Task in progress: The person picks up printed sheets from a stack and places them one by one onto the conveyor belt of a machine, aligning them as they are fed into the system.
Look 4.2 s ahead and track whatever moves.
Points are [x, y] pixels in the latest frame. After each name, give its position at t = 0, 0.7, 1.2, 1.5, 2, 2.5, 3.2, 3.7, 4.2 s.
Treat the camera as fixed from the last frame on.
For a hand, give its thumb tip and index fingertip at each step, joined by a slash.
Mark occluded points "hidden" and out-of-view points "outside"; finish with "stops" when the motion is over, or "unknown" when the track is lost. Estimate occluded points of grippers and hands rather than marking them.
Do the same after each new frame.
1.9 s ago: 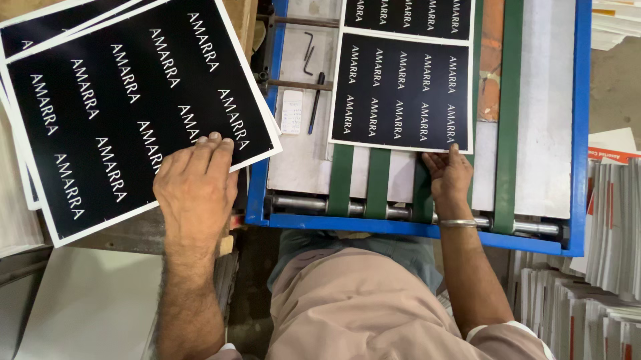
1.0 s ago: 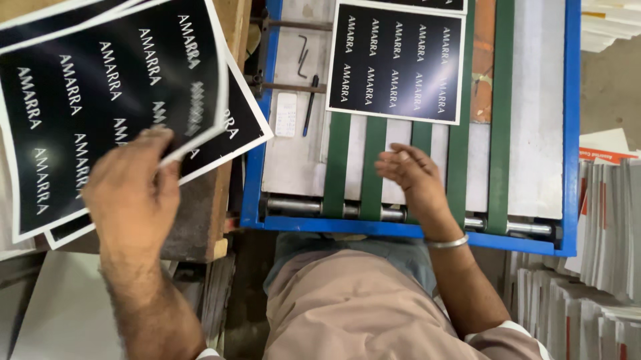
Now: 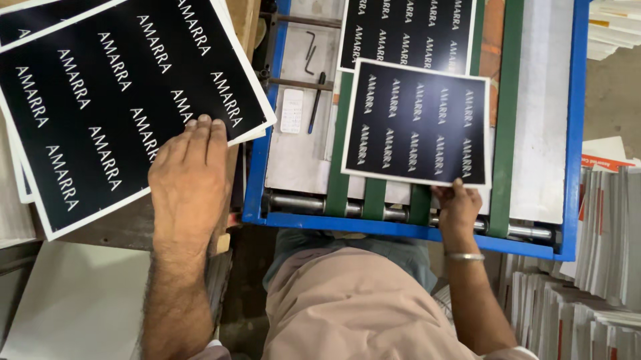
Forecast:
black AMARRA printed sheet: [417, 124] [401, 105] [402, 24] stops
black AMARRA printed sheet: [125, 105] [135, 109] [133, 111] [133, 111] [261, 110] [415, 105] [395, 124] [398, 102] [408, 30]
black AMARRA printed sheet: hidden hidden hidden hidden [62, 138] [115, 105] [133, 106] stops
left hand: [217, 146]/[216, 123] [227, 160]/[225, 136] [228, 155]/[224, 137] [229, 170]/[223, 140] [347, 193]/[347, 157] [221, 147]/[219, 116] [227, 149]/[228, 127] [229, 149]/[227, 129] [234, 152]/[228, 126]
right hand: [459, 178]/[455, 180] [438, 160]/[432, 160] [437, 153]/[423, 154] [428, 166]/[418, 164] [358, 164]/[346, 174] [460, 156]/[457, 156] [434, 179]/[430, 180] [428, 155]/[419, 154] [428, 164]/[415, 163]

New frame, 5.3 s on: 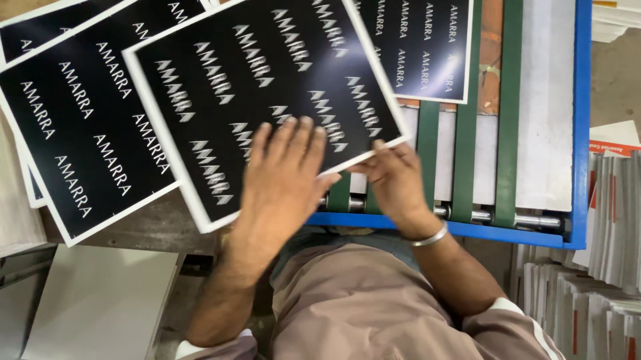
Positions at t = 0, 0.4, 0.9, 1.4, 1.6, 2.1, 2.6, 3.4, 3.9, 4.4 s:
black AMARRA printed sheet: [265, 100] [420, 111] [408, 124] [418, 108] [423, 102] [419, 61] stops
black AMARRA printed sheet: [90, 130] [136, 106] [153, 111] [166, 118] [170, 120] [177, 125] [155, 118] [420, 106] [411, 128] [408, 97]
black AMARRA printed sheet: hidden hidden hidden hidden hidden hidden [256, 110] [130, 111] [145, 115] [143, 119]
left hand: [332, 177]/[317, 132] [230, 145]/[229, 116] [244, 147]/[239, 126] [241, 148]/[246, 123] [241, 147]/[245, 122] [238, 152]/[242, 126] [218, 125]/[216, 109] [231, 136]/[224, 108] [237, 142]/[234, 113] [243, 148]/[240, 125]
right hand: [379, 145]/[369, 139] [470, 163]/[469, 162] [448, 174]/[442, 174] [443, 148]/[434, 150] [449, 152]/[438, 151] [445, 211]/[436, 204] [414, 193]/[403, 182] [471, 155]/[470, 159] [452, 178]/[449, 174] [448, 145]/[444, 145]

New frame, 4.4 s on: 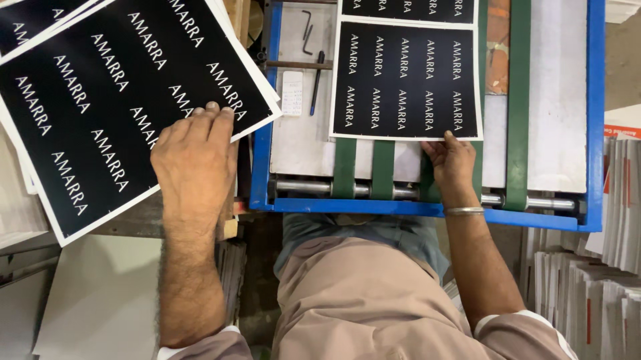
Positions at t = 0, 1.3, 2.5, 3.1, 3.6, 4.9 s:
black AMARRA printed sheet: [406, 80] outside stops
black AMARRA printed sheet: [128, 105] [224, 117] [405, 121] [409, 93] outside outside
black AMARRA printed sheet: hidden [52, 144] [123, 106] [102, 111] [102, 116] [415, 86]
left hand: [232, 135]/[227, 110] [334, 173]/[332, 134] [225, 134]/[225, 116] [228, 139]/[226, 118] [230, 147]/[226, 122] [239, 140]/[222, 105]
right hand: [450, 130]/[445, 131] [358, 142]/[348, 149] [457, 172]/[453, 170] [462, 143]/[451, 142] [456, 158]/[450, 153] [471, 142]/[466, 140]

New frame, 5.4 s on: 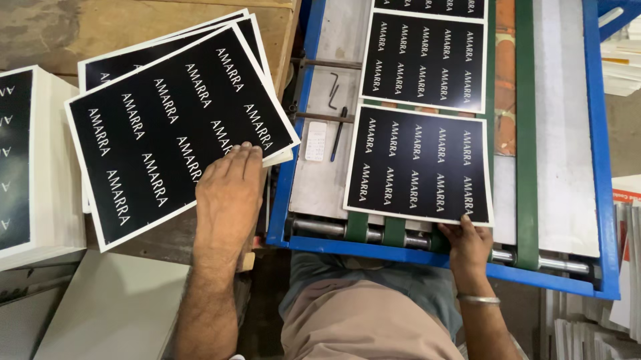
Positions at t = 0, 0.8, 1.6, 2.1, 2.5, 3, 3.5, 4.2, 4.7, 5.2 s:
black AMARRA printed sheet: [420, 166] [417, 128] [432, 68] [432, 68] [432, 68] [432, 68] [432, 68] [432, 68] hidden hidden
black AMARRA printed sheet: [180, 132] [175, 138] [255, 165] [416, 168] [421, 192] [420, 187] [431, 150] [428, 99] stops
black AMARRA printed sheet: hidden hidden [125, 126] [169, 121] [177, 120] [175, 119] [185, 125] [197, 123] [193, 122] [168, 128]
left hand: [250, 171]/[254, 149] [261, 171]/[259, 152] [350, 204]/[353, 175] [261, 171]/[245, 139] [244, 168]/[246, 151] [241, 169]/[245, 151] [243, 179]/[246, 156] [243, 173]/[248, 159] [245, 177]/[245, 149] [237, 156]/[234, 130]
right hand: [465, 215]/[462, 213] [466, 180]/[455, 181] [380, 190]/[365, 182] [475, 189]/[474, 191] [471, 232]/[468, 230] [462, 222]/[457, 218] [457, 193]/[454, 188] [457, 170]/[447, 168] [434, 177]/[424, 175] [363, 191]/[346, 180]

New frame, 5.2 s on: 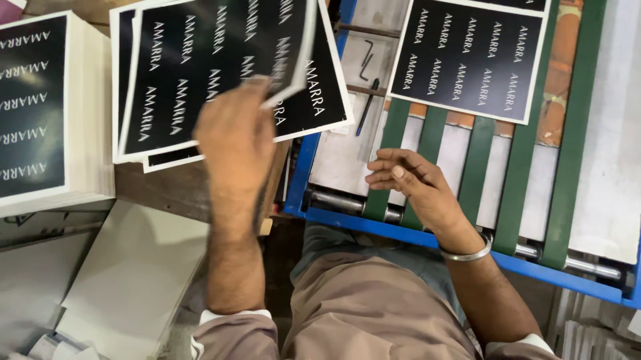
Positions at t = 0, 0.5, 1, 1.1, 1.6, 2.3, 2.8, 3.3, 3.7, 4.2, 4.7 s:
black AMARRA printed sheet: [210, 72] [448, 81] [459, 125] [459, 120] [461, 100] [477, 37] stops
black AMARRA printed sheet: [312, 95] [243, 78] [239, 79] [242, 80] [238, 85] [322, 98] [468, 115] [453, 153] [456, 131] [457, 111] [466, 39]
black AMARRA printed sheet: hidden hidden hidden hidden hidden [176, 78] [213, 71] [219, 80] [218, 80] [216, 80] [213, 83]
left hand: [272, 114]/[272, 85] [333, 152]/[325, 115] [295, 128]/[295, 111] [295, 132]/[295, 111] [292, 136]/[290, 111] [393, 180]/[391, 137] [284, 125]/[286, 96] [288, 129]/[292, 110] [287, 131]/[291, 110] [289, 133]/[290, 110] [289, 137]/[291, 111]
right hand: [395, 165]/[378, 153] [495, 149]/[492, 150] [498, 188]/[493, 188] [497, 181]/[492, 180] [495, 166]/[484, 164] [411, 158]/[399, 155] [516, 171]/[512, 171] [490, 221]/[485, 221] [488, 191]/[484, 191] [493, 181]/[481, 179] [487, 167]/[476, 166]

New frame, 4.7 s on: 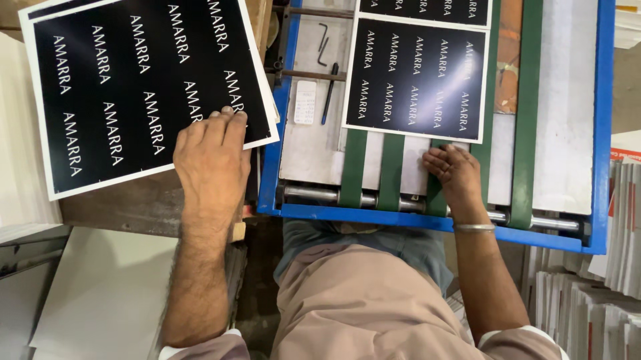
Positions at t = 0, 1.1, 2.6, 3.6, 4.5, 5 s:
black AMARRA printed sheet: [148, 88] [422, 93] [421, 38] stops
black AMARRA printed sheet: hidden [139, 81] [152, 85] [399, 82] [409, 141] [420, 107]
black AMARRA printed sheet: hidden hidden hidden [140, 85] [102, 70] [163, 19]
left hand: [245, 139]/[242, 112] [239, 126]/[233, 96] [244, 145]/[236, 113] [273, 150]/[250, 112] [174, 100]/[173, 71] [228, 69]/[224, 42]
right hand: [452, 146]/[442, 146] [478, 143]/[478, 148] [460, 181]/[449, 177] [461, 148]/[461, 142] [455, 196]/[451, 196] [460, 164]/[452, 164]

